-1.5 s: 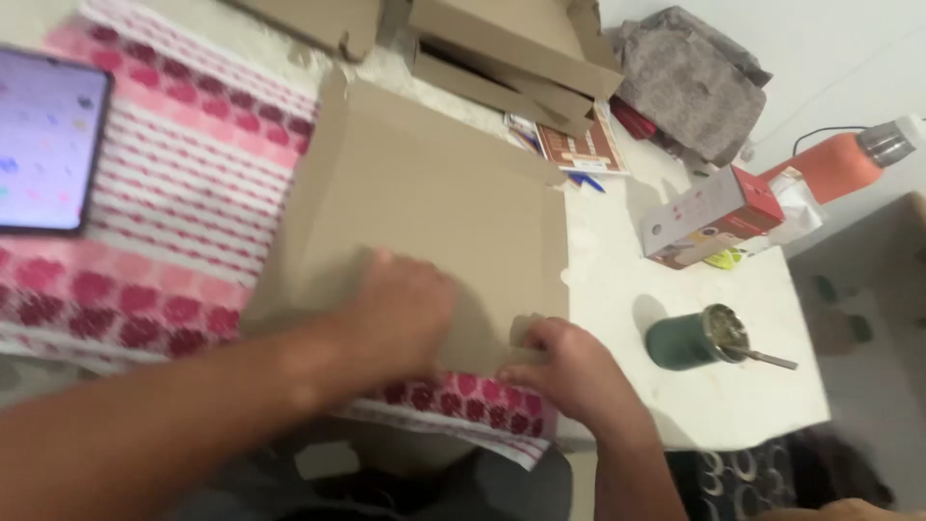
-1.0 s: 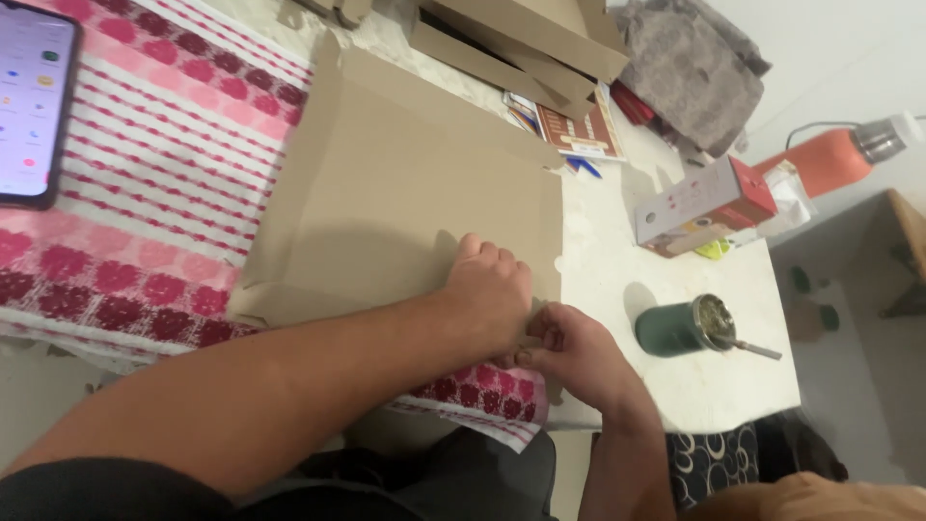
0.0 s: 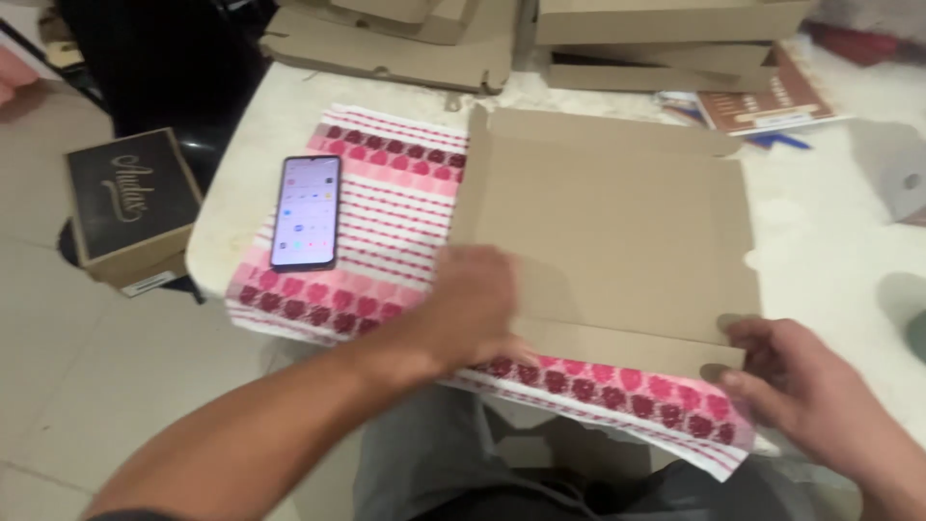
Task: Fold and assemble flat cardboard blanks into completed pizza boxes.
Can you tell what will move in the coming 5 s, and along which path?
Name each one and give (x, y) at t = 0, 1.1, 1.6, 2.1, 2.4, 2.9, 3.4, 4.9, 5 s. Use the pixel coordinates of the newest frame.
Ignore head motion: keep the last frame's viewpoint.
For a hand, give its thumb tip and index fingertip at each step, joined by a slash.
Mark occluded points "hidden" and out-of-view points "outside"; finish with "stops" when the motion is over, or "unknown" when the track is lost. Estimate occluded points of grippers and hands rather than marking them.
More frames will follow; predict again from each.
brown cardboard pizza box blank: (608, 239) (554, 217) (555, 204) (552, 201) (543, 207) (579, 208) (540, 298) (535, 195) (536, 195)
left hand: (532, 370)/(518, 291) (594, 357)/(577, 363) (583, 361)/(588, 361) (575, 360)/(577, 371) (584, 369)/(580, 370) (616, 387)/(608, 383) (397, 406)/(477, 392) (588, 352)/(579, 362) (591, 350)/(591, 360)
right hand: (731, 384)/(735, 336) (619, 391)/(624, 376) (627, 384)/(634, 390) (619, 381)/(612, 372) (638, 395)/(670, 386) (626, 391)/(641, 390) (593, 464)/(582, 376) (607, 354)/(604, 358) (611, 354)/(611, 353)

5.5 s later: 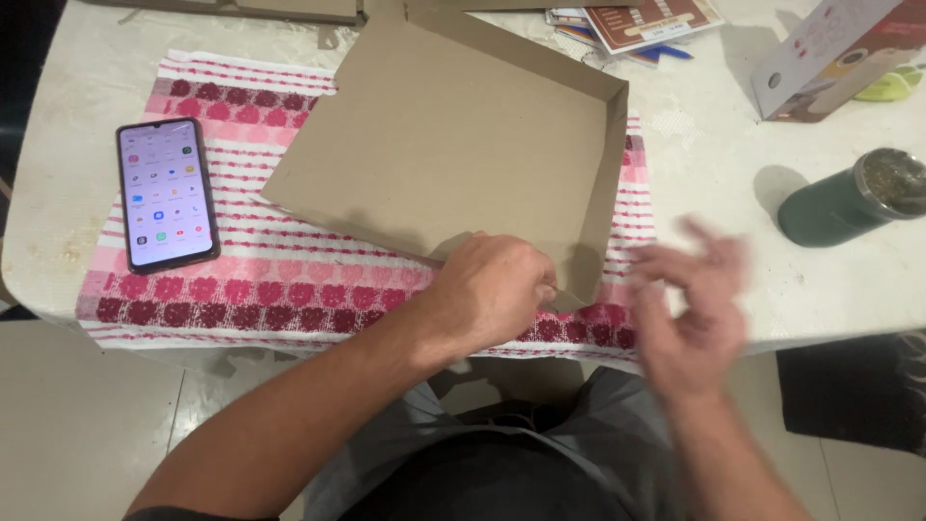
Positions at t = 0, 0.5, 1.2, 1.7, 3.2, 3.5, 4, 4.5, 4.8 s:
brown cardboard pizza box blank: (460, 148) (472, 144) (467, 141) (463, 138) (506, 165) (504, 203) (450, 164) (456, 160) (454, 155)
left hand: (541, 290)/(549, 295) (534, 296)/(529, 300) (531, 295)/(530, 304) (529, 289)/(520, 309) (538, 304)/(547, 289) (389, 326)/(429, 307) (507, 308)/(507, 311) (519, 301)/(526, 313) (516, 297)/(517, 313)
right hand: (632, 271)/(630, 275) (575, 300)/(586, 304) (564, 296)/(568, 303) (573, 296)/(584, 300) (627, 325)/(652, 327) (552, 390)/(546, 299) (548, 336)/(547, 315) (546, 316)/(560, 317) (546, 306)/(563, 304)

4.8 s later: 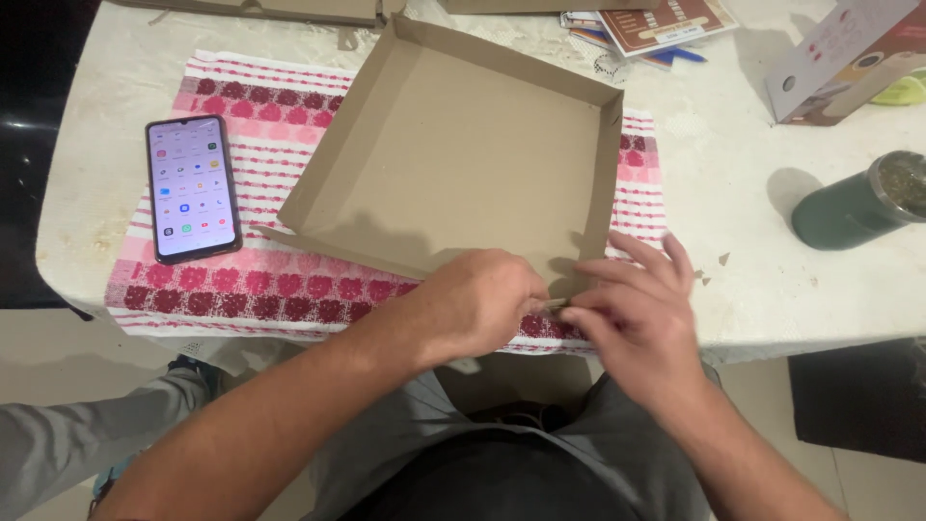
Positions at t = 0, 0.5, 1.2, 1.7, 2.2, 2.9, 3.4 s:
brown cardboard pizza box blank: (466, 162) (474, 168) (504, 195) (530, 196) (509, 157) (513, 166) (536, 169)
left hand: (528, 302)/(528, 317) (549, 313)/(535, 332) (371, 270)/(425, 276) (480, 348)/(473, 342) (532, 300)/(521, 307) (523, 307)/(522, 322) (564, 332)/(555, 330)
right hand: (557, 310)/(574, 309) (552, 329)/(588, 318) (655, 307)/(671, 310) (520, 356)/(521, 355) (549, 323)/(564, 332) (557, 336)/(563, 335) (566, 352)/(597, 342)

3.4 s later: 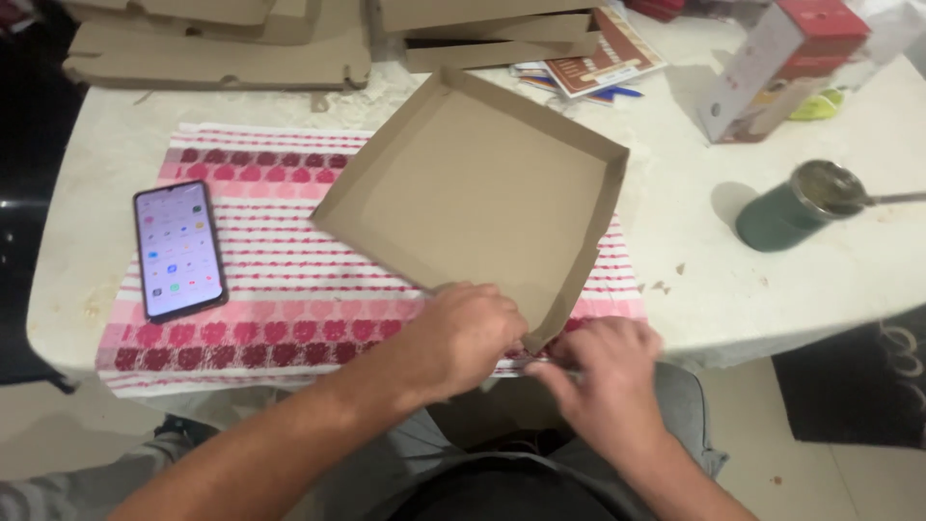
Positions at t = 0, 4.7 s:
brown cardboard pizza box blank: (480, 205) outside

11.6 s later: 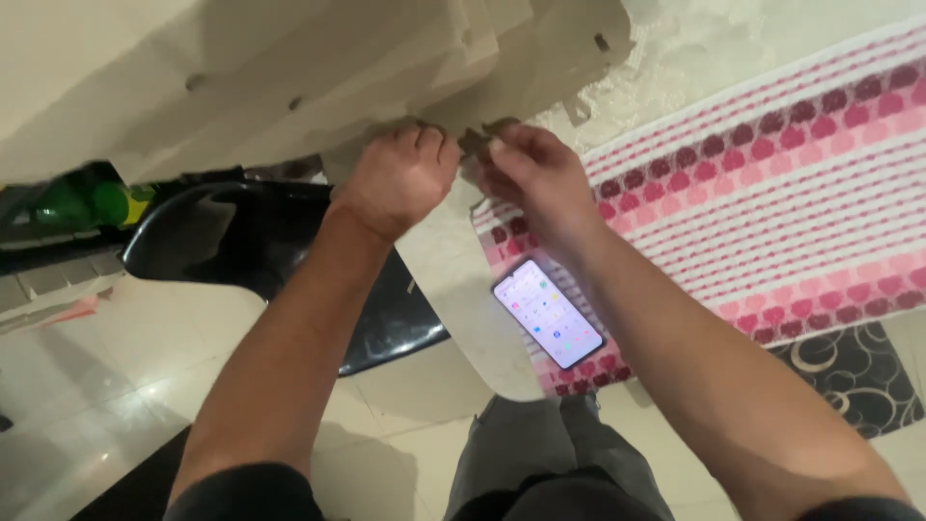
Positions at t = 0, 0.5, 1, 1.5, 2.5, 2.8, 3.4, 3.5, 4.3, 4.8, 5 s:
brown cardboard pizza box blank: (499, 87) (502, 150) (661, 317) (888, 252) (759, 172) (747, 161) outside outside outside outside outside
left hand: (443, 146)/(437, 160) (460, 152)/(443, 109) (440, 148)/(425, 108) (572, 445)/(553, 404) (718, 357)/(704, 297) (684, 306)/(706, 283) (746, 343)/(759, 312) (779, 341)/(795, 321) (807, 345)/(782, 318) (861, 317)/(846, 286) (848, 324)/(820, 269)
right hand: (488, 152)/(494, 150) (502, 201)/(498, 222) (748, 412)/(745, 438) outside/(906, 326) outside outside outside outside outside outside outside

